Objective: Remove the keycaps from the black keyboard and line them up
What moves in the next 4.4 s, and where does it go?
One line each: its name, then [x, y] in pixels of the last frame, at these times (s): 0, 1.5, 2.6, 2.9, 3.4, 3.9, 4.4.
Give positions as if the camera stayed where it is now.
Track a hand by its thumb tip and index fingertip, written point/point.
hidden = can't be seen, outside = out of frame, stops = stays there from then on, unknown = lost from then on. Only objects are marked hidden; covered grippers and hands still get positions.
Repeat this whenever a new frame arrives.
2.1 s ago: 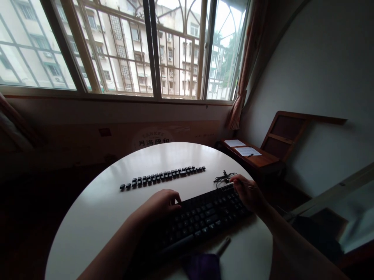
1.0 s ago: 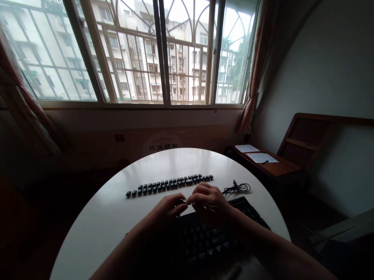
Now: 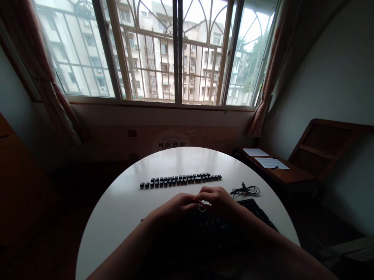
wire keycap puller: [204, 205] [233, 179] [244, 188] [250, 192] [228, 175] [149, 205] [155, 216]
black keycap: [196, 201] [223, 175] stops
left hand: [201, 205]/[206, 208] [196, 204]/[190, 213] [193, 215]/[192, 211] [192, 215]/[192, 213] [175, 191]/[171, 196] [159, 182]/[153, 192] [135, 174]/[129, 186]
right hand: [199, 206]/[194, 202] [225, 179]/[222, 176] [239, 189]/[239, 187] [245, 192]/[244, 191] [225, 163]/[219, 174] [149, 209]/[148, 205] [148, 218]/[150, 223]

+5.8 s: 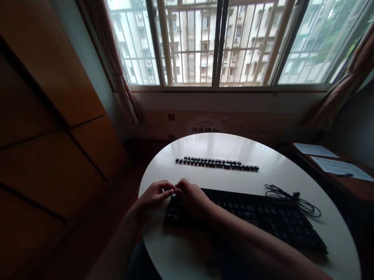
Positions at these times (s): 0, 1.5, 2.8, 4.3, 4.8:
black keycap: [175, 191] [174, 165] stops
left hand: [174, 191]/[176, 191] [174, 165]/[174, 162] [174, 164]/[175, 160] [166, 158]/[168, 162] [166, 158]/[168, 162]

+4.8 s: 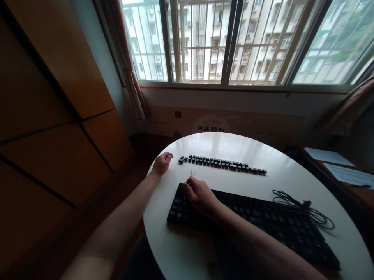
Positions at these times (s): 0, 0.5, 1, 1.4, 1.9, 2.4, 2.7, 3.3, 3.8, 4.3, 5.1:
wire keycap puller: [189, 182] [189, 185] [190, 184] [199, 176] [203, 173] [200, 174] [200, 173] [198, 175] stops
black keycap: hidden hidden hidden [188, 180] [192, 174] [183, 158] [184, 153] [188, 165] [188, 163] [184, 160] [185, 160]
left hand: [171, 155]/[173, 158] [171, 155]/[172, 158] [171, 155]/[172, 157] [179, 158]/[179, 162] [192, 179]/[193, 175] [186, 157]/[183, 156] [189, 152]/[185, 153] [188, 169]/[189, 167] [187, 166]/[189, 164] [185, 163]/[188, 161] [185, 162]/[188, 159]
right hand: [184, 184]/[186, 189] [183, 189]/[185, 192] [187, 183]/[187, 186] [197, 172]/[195, 176] [200, 169]/[197, 172] [197, 170]/[195, 174] [197, 171]/[195, 174] [193, 174]/[193, 176] [193, 174]/[193, 178] stops

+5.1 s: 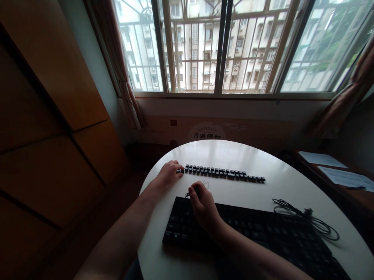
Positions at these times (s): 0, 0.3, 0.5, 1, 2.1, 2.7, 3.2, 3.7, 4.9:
wire keycap puller: [196, 190] [196, 189] [196, 190] [198, 193] [193, 210] [207, 196] [218, 187] [216, 185] hidden
black keycap: hidden hidden hidden hidden hidden [194, 203] [202, 188] [202, 186] [195, 169]
left hand: [182, 174]/[185, 170] [179, 165]/[179, 165] [175, 159]/[172, 165] [173, 159]/[171, 168] [174, 159]/[173, 169] [181, 161]/[175, 172] [204, 188]/[205, 186] [203, 189]/[204, 186] [195, 173]/[197, 171]
right hand: [190, 189]/[190, 193] [190, 189]/[190, 192] [190, 189]/[190, 193] [190, 192]/[193, 196] [187, 214]/[190, 215] [201, 197]/[201, 200] [216, 180]/[215, 185] [215, 179]/[213, 184] unknown

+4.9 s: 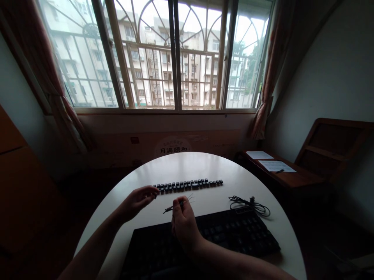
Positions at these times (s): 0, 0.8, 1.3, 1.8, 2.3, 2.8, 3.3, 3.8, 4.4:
black keycap: [156, 192] [147, 198] [147, 206] [147, 206] [147, 205] [145, 198] stops
left hand: [156, 197]/[159, 193] [152, 200]/[153, 198] [152, 208]/[155, 204] [151, 209]/[154, 205] [149, 207]/[153, 203] [148, 201]/[151, 198] stops

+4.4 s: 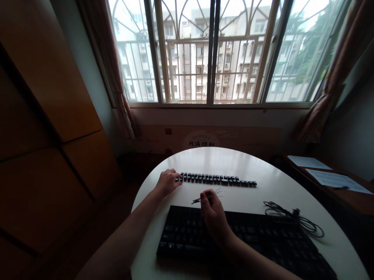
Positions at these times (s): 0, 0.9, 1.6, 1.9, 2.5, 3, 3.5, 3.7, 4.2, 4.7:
wire keycap puller: [207, 198] [207, 198] [207, 199] [201, 202] [199, 205] [200, 204] [194, 213] [192, 216] [195, 213] [206, 201]
left hand: [180, 182]/[182, 179] [180, 182]/[182, 179] [199, 194]/[195, 196] [199, 198]/[192, 202] [197, 202]/[193, 204] [201, 200]/[196, 202] [203, 197]/[195, 201] [203, 197]/[196, 201] [202, 196]/[195, 201] [200, 197]/[196, 200]
right hand: [202, 194]/[201, 199] [202, 194]/[201, 199] [202, 195]/[200, 201] [195, 200]/[194, 206] [192, 204]/[193, 210] [193, 203]/[194, 209] [188, 213]/[191, 220] [186, 216]/[190, 224] [191, 209]/[193, 219] [201, 196]/[199, 202]

